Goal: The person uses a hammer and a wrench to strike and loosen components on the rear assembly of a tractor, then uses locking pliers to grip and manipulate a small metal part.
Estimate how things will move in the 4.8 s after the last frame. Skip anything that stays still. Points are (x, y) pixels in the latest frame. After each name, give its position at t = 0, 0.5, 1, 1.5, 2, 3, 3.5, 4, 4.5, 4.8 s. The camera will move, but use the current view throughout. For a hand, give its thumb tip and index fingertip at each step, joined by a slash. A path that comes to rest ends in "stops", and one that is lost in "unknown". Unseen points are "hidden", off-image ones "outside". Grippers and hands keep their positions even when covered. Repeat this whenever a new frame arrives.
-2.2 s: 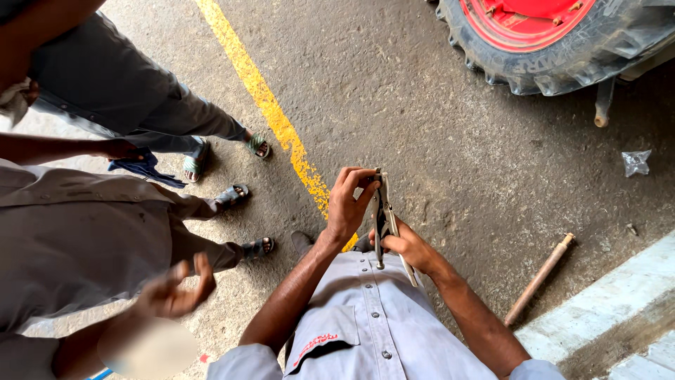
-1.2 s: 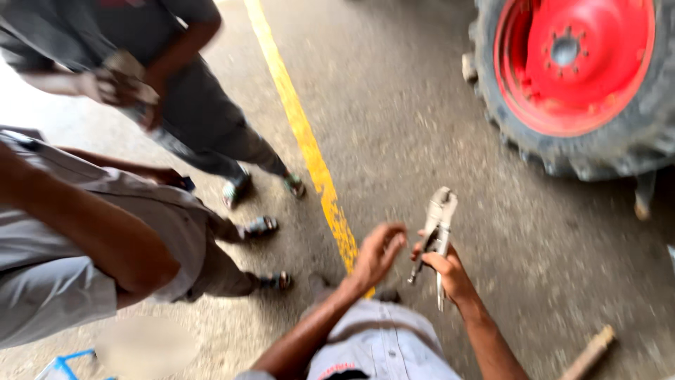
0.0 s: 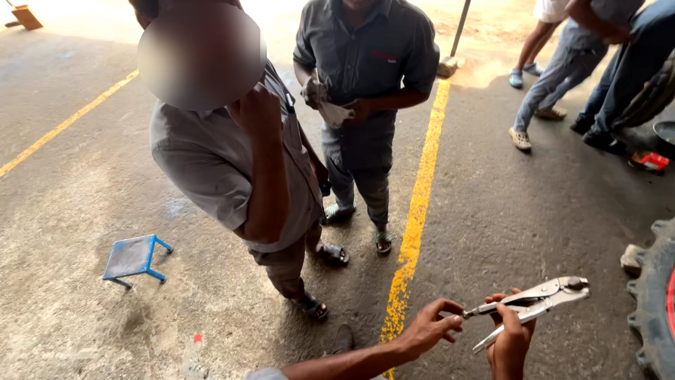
silver locking pliers: (533, 302) (542, 308) (539, 328) (622, 335) outside outside outside outside outside outside
small round metal part: (574, 284) (592, 293) (589, 311) outside outside outside outside outside outside outside
left hand: (459, 318)/(461, 311) (460, 305)/(460, 326) (475, 332)/(475, 354) (538, 339)/(541, 355) (624, 324)/(617, 339) outside outside outside outside outside
right hand: (503, 306)/(516, 292) (509, 315)/(518, 293) (516, 333)/(528, 318) (603, 327)/(610, 322) outside outside outside outside outside outside

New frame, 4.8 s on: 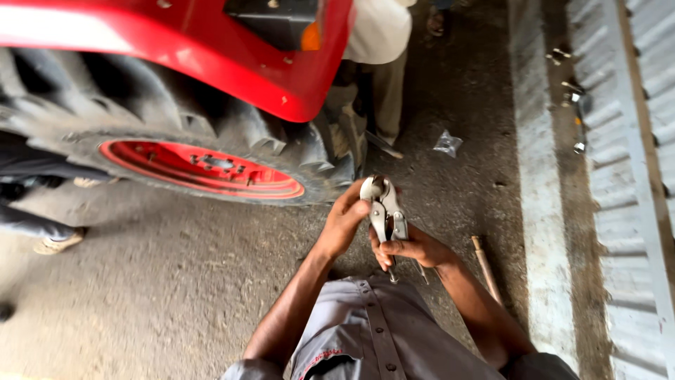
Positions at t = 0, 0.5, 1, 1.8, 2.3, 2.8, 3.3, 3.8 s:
silver locking pliers: (387, 218) (376, 228) (374, 236) (434, 192) (445, 198) (426, 205) (389, 180) (411, 100)
small round metal part: (376, 187) (359, 205) (355, 212) (463, 156) (476, 168) (445, 173) (399, 150) (424, 76)
left hand: (365, 203)/(382, 182) (357, 218)/(380, 198) (355, 225)/(371, 202) (381, 250)/(385, 245) (379, 246)/(387, 260) (404, 252)/(391, 217) (401, 229)/(395, 223) (410, 138)/(396, 130)
right hand: (383, 247)/(373, 244) (369, 255)/(366, 256) (368, 263)/(362, 257) (410, 201)/(409, 194) (419, 207)/(417, 202) (401, 219)/(400, 215) (384, 197)/(369, 186) (419, 79)/(429, 58)

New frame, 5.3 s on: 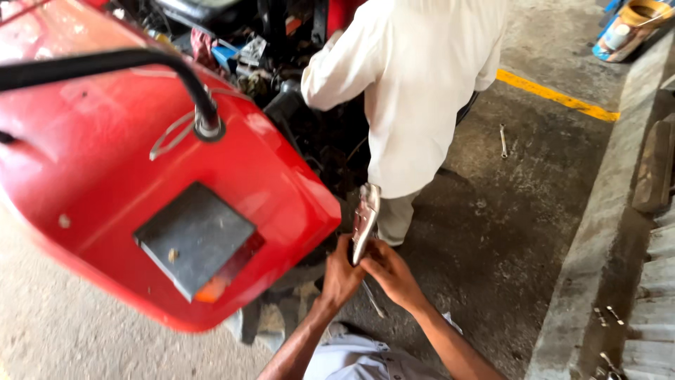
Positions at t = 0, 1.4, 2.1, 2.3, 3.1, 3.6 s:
silver locking pliers: (365, 221) (331, 167) (353, 168) (352, 168) (354, 161) (321, 164)
small round metal part: (369, 192) (331, 135) hidden hidden (369, 133) (325, 130)
left hand: (366, 255)/(357, 239) (334, 195)/(310, 163) (337, 194)/(337, 168) (336, 193)/(337, 170) (344, 198)/(335, 167) (331, 197)/(307, 175)
right hand: (368, 263)/(364, 241) (323, 225)/(318, 200) (324, 226)/(321, 213) (324, 223)/(322, 211) (323, 223)/(328, 210) (379, 258)/(371, 245)

